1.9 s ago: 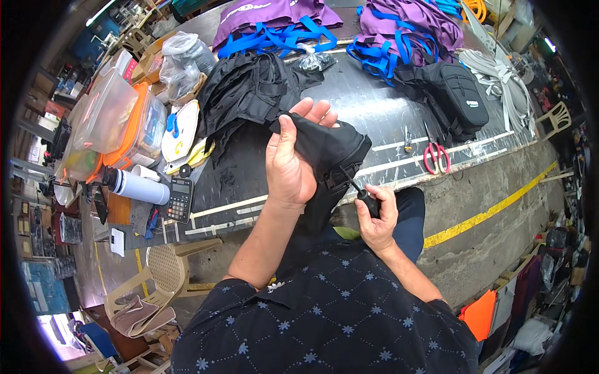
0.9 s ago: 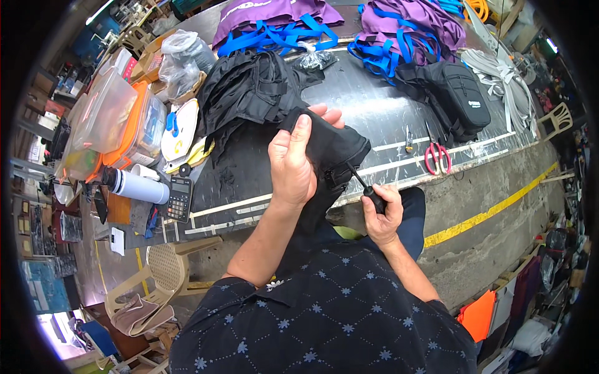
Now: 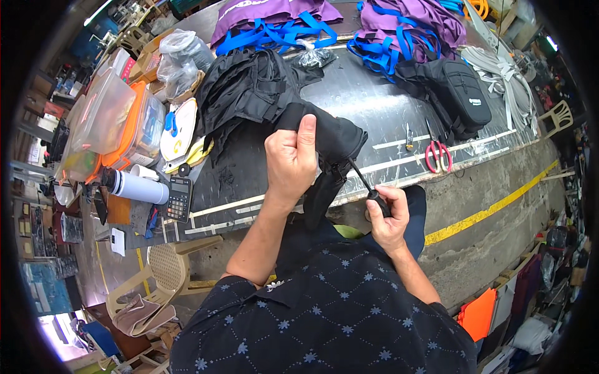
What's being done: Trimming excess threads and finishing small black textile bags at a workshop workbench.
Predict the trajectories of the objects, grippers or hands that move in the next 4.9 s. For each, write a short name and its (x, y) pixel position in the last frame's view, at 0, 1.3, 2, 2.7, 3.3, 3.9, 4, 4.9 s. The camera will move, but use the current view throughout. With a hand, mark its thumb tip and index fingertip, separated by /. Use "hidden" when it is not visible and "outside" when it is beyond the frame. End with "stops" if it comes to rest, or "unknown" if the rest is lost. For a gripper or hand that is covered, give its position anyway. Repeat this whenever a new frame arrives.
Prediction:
black-handled long rod tool: (368, 186) (369, 191) (354, 190) (354, 191) (348, 193) (352, 187) (350, 188) (361, 179)
left hand: (307, 119)/(312, 139) (325, 121)/(319, 143) (308, 111)/(322, 112) (300, 107)/(326, 110) (301, 108)/(314, 103) (291, 105)/(316, 102) (269, 98)/(303, 88) (265, 106)/(297, 90)
right hand: (367, 202)/(376, 189) (370, 211)/(376, 196) (356, 204)/(361, 192) (358, 206)/(362, 193) (353, 212)/(356, 198) (364, 209)/(364, 194) (365, 210)/(363, 198) (371, 198)/(370, 187)

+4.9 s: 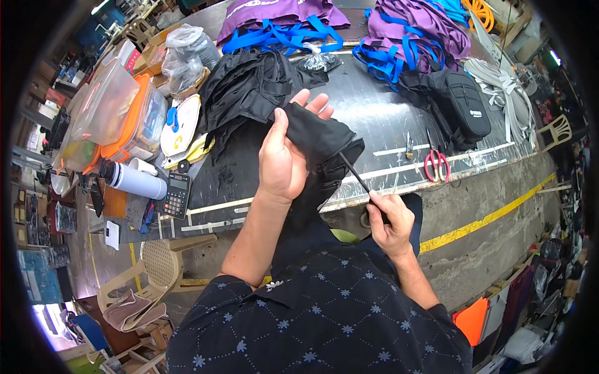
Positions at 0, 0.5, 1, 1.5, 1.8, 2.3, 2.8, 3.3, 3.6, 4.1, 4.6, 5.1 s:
small black fabric bag: (323, 150) (330, 151) (337, 163) (344, 155) (361, 167) (417, 170) (475, 233) (502, 264) (492, 270) (490, 270) (454, 225) (432, 239)
black-handled long rod tool: (363, 184) (365, 189) (371, 196) (380, 197) (383, 204) (415, 218) (457, 257) (466, 281) (461, 285) (460, 299) (439, 264) (424, 284)
left hand: (274, 106)/(306, 93) (290, 113)/(315, 99) (315, 118)/(336, 114) (319, 114)/(344, 106) (334, 118)/(361, 121) (408, 122)/(394, 149) (500, 167)/(494, 169) (530, 223)/(518, 234) (527, 222)/(515, 233) (517, 244)/(509, 251) (483, 208)/(476, 218) (449, 218)/(440, 229)
right hand: (371, 204)/(372, 193) (372, 205)/(374, 192) (373, 212)/(374, 201) (381, 216)/(387, 204) (381, 217)/(388, 207) (413, 230)/(426, 223) (448, 255)/(463, 250) (457, 288)/(469, 287) (450, 291)/(462, 292) (453, 300)/(463, 294) (431, 277)/(434, 284) (413, 289)/(408, 302)

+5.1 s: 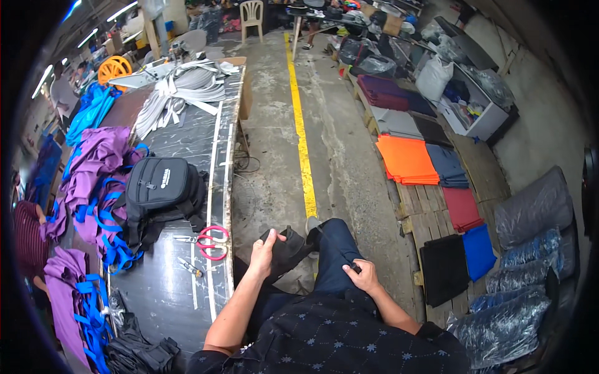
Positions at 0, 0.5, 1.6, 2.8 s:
small black fabric bag: (290, 251) (290, 256) (291, 254) (274, 319)
left hand: (271, 229)/(282, 238) (277, 233)/(277, 244) (283, 240)/(286, 240) (209, 357)/(228, 346)
right hand: (343, 267)/(356, 270) (347, 273)/(361, 280) (346, 266)/(356, 273) (347, 249)/(344, 257)

